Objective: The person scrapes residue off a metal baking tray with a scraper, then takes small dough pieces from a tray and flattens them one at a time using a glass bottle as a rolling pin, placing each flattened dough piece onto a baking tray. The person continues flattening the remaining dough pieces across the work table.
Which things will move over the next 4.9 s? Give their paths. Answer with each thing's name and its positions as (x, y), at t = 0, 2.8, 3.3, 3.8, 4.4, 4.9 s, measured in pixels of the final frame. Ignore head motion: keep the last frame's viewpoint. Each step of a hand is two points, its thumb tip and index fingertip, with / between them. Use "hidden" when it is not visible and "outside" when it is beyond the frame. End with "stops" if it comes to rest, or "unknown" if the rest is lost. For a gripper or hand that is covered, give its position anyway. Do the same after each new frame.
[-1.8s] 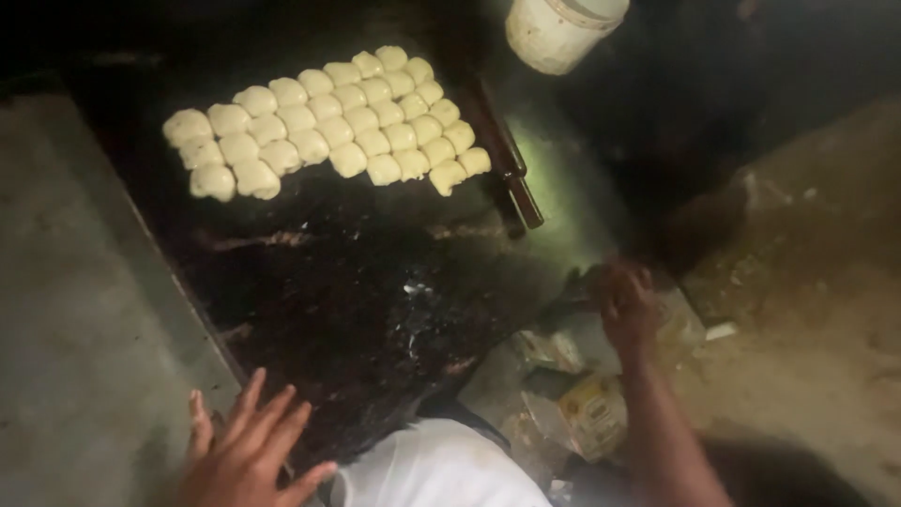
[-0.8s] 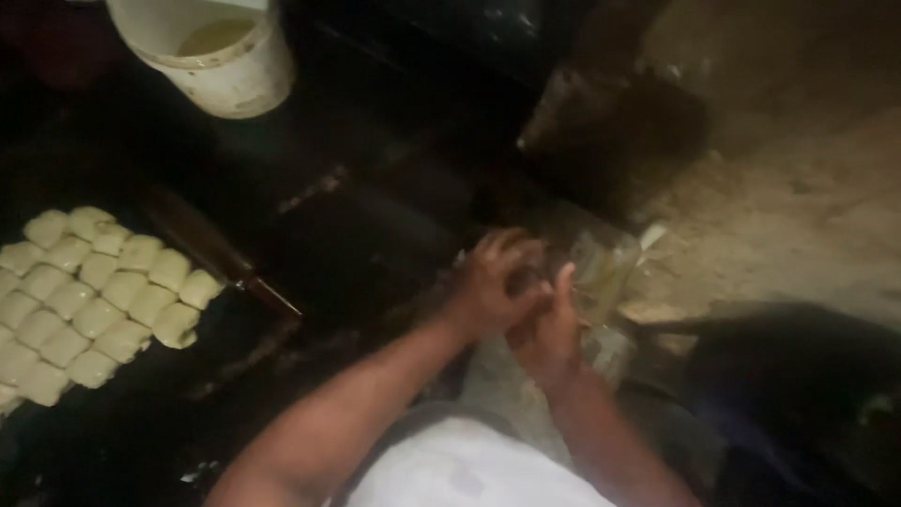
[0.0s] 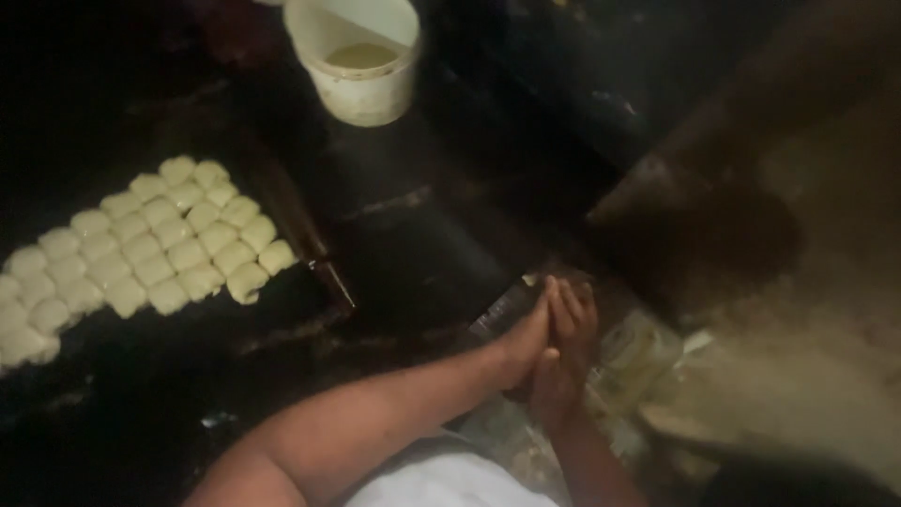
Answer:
left hand: (555, 286)/(578, 304) outside/(95, 499) (148, 497)/(101, 486) outside/(70, 502) outside outside

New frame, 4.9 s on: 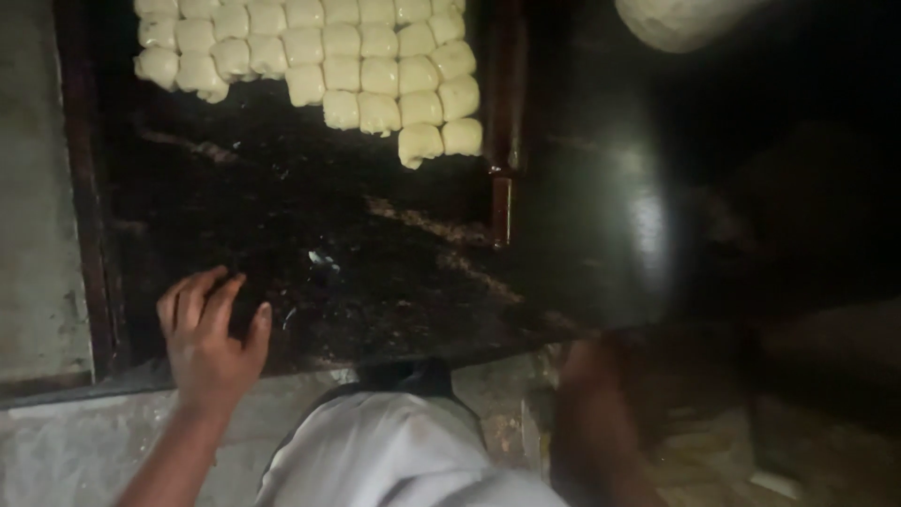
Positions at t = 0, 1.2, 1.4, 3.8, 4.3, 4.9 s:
metal scraper with yellow handle: hidden (176, 412) outside outside outside outside
left hand: (265, 303)/(240, 276) outside outside unknown
right hand: (577, 376)/(597, 359) (169, 389)/(189, 338) (26, 404)/outside outside/(26, 299) outside outside

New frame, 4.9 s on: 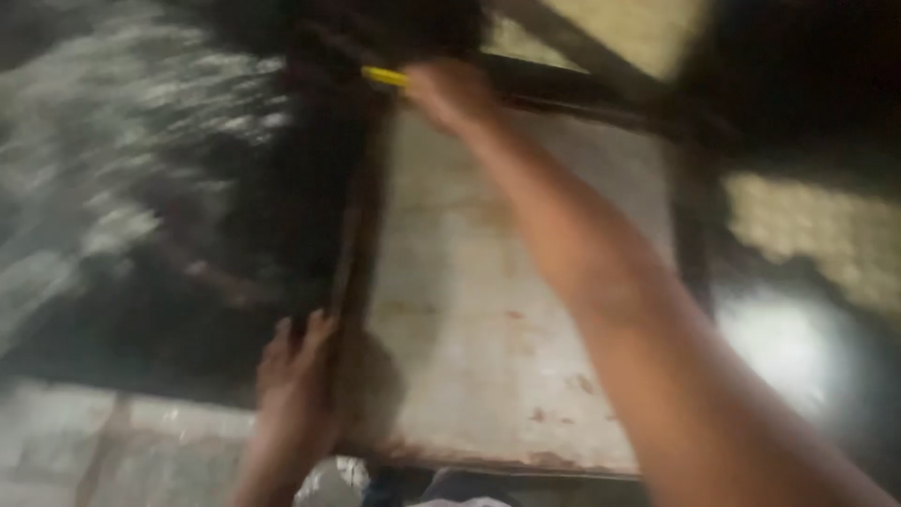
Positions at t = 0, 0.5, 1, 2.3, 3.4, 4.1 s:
metal scraper with yellow handle: (391, 82) (361, 128) hidden (379, 295) (477, 100) (531, 133)
left hand: (322, 363)/(316, 320) (312, 383)/(280, 342) (335, 388)/(308, 342) (287, 349)/(258, 322) (336, 320)/(298, 283) (334, 318)/(299, 280)
right hand: (400, 93)/(409, 102) (376, 157)/(397, 152) unknown

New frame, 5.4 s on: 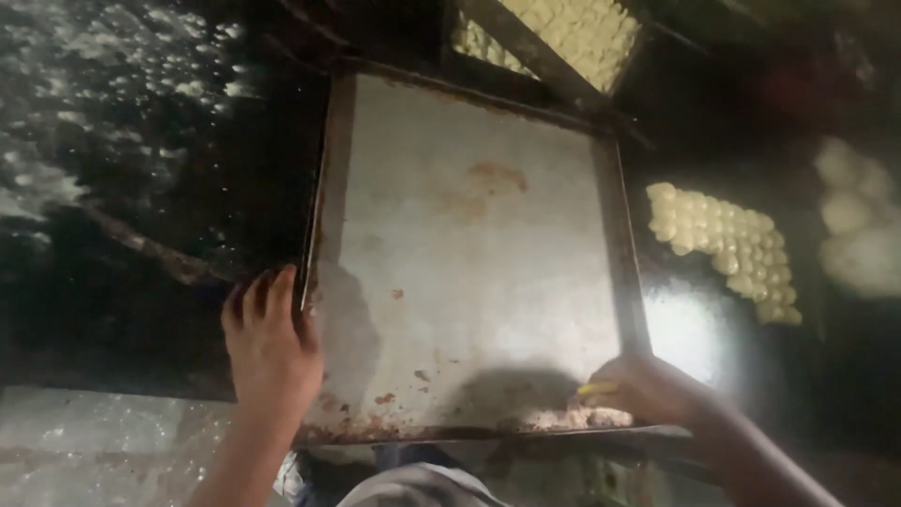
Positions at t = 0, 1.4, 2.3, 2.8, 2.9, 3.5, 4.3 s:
metal scraper with yellow handle: (597, 396) (460, 355) (385, 368) (340, 376) (272, 427) (255, 434) (310, 414)
left hand: (306, 305)/(284, 269) (294, 301)/(266, 261) (304, 340)/(300, 289) (179, 438)/(193, 394) (127, 471)/(145, 427) (199, 492)/(227, 486) (200, 415)/(222, 417)
right hand: (592, 368)/(590, 361) (444, 361)/(465, 315) (388, 360)/(403, 331) (329, 371)/(332, 329) (255, 422)/(255, 375) (235, 431)/(246, 416) (299, 417)/(307, 404)

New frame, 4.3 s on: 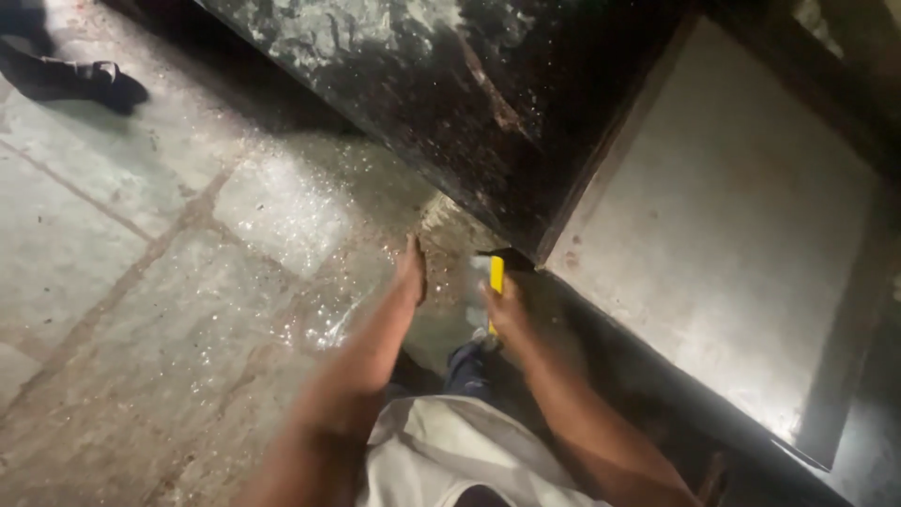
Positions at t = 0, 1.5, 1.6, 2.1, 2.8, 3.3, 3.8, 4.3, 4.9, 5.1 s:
metal scraper with yellow handle: (487, 290) (505, 255) (511, 253) (493, 270) (517, 258) (505, 244) (504, 272) (481, 275) (469, 267) (492, 263)
left hand: (415, 235)/(412, 250) (467, 242)/(479, 250) (478, 255)/(486, 249) (477, 251)/(475, 218) (480, 295)/(491, 273) (480, 294)/(484, 269) (469, 289)/(460, 279) (453, 244)/(456, 245) (442, 244)/(440, 231) (461, 261)/(454, 254)
right hand: (481, 286)/(487, 282) (492, 245)/(506, 250) (497, 241)/(510, 250) (505, 249)/(496, 260) (499, 248)/(499, 248) (495, 238)/(507, 247) (507, 255)/(507, 264) (490, 297)/(480, 279) (466, 257)/(484, 266) (481, 254)/(492, 260)

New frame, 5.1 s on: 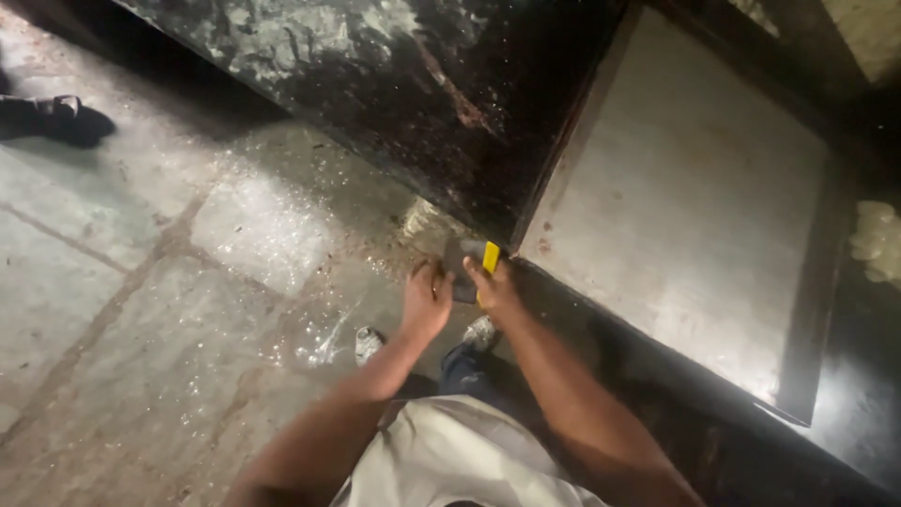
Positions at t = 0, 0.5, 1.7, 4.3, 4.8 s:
metal scraper with yellow handle: (474, 272) (519, 310) outside (791, 452) outside
large grey metal baking tray: (686, 204) (686, 204) (686, 204) hidden (653, 231)
left hand: (443, 274)/(436, 267) (446, 280)/(432, 234) (574, 334)/(551, 323) unknown
right hand: (463, 265)/(474, 269) (514, 305)/(523, 325) outside (805, 446)/(786, 454) outside

